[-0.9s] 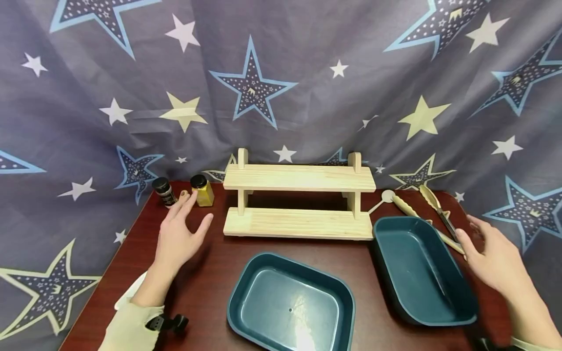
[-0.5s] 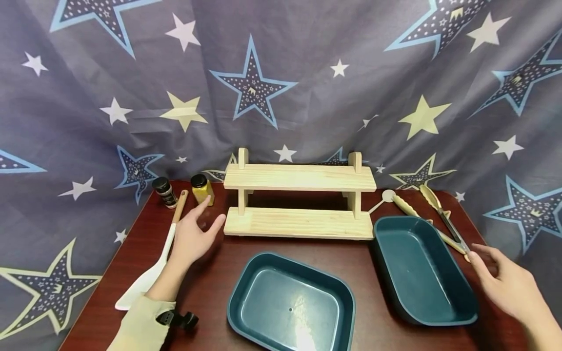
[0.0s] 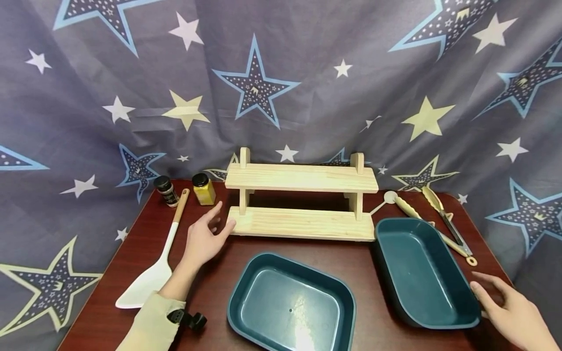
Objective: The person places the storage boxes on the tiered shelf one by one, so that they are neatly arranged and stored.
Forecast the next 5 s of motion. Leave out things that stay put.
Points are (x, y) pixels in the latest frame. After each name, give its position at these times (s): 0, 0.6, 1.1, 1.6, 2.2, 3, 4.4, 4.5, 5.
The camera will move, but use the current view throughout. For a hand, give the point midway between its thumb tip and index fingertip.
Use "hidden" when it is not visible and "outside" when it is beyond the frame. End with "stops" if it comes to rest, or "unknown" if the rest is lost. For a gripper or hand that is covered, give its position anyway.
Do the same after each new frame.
teal plastic storage box: (424, 272) (425, 273) (428, 270) (434, 259) (436, 235) (425, 209) (393, 192) (393, 191) (384, 186)
left hand: (223, 210) (229, 216) stops
right hand: (466, 278) (462, 292) (470, 286) (478, 269) (481, 242) (473, 216) (438, 191) (437, 191) (425, 184)

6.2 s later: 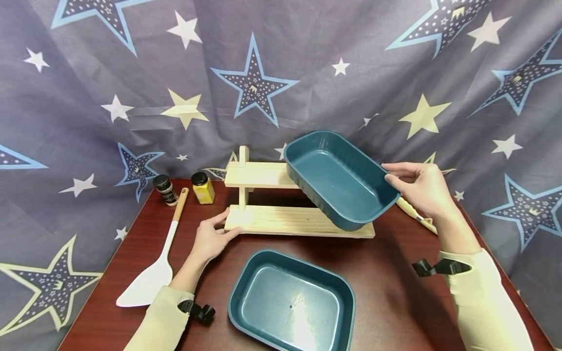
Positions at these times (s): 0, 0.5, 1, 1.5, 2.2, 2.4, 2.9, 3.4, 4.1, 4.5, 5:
teal plastic storage box: (341, 181) (317, 182) (300, 180) (299, 177) (299, 180) (298, 179) (301, 175) stops
right hand: (377, 172) (352, 169) (334, 167) (333, 165) (332, 165) (330, 163) (335, 157) (344, 165) stops

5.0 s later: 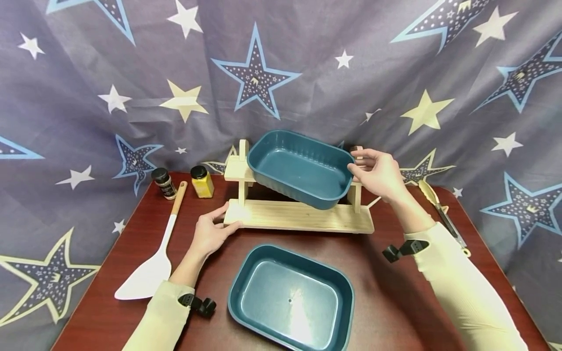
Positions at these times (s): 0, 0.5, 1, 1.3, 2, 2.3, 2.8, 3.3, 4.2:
right hand: (343, 160) (341, 165) (345, 157) (343, 163) (346, 156) (346, 154) (345, 150) (345, 150) (364, 153)

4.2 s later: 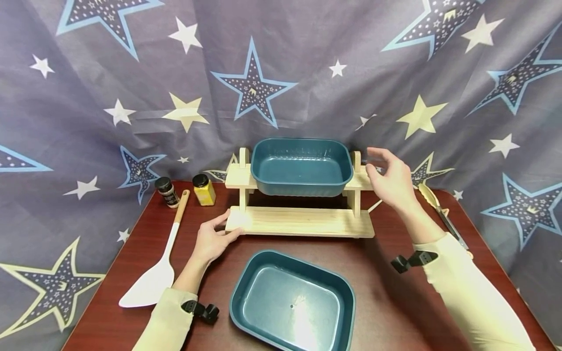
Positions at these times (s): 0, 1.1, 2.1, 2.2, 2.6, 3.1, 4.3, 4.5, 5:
teal plastic storage box: (292, 304) (292, 304) (292, 304) (293, 303) (293, 304) (296, 305) (316, 257) (314, 251) (310, 240)
right hand: (361, 158) (361, 226) (336, 280) (335, 282) (333, 280) (335, 275) (357, 234) (354, 228) (350, 220)

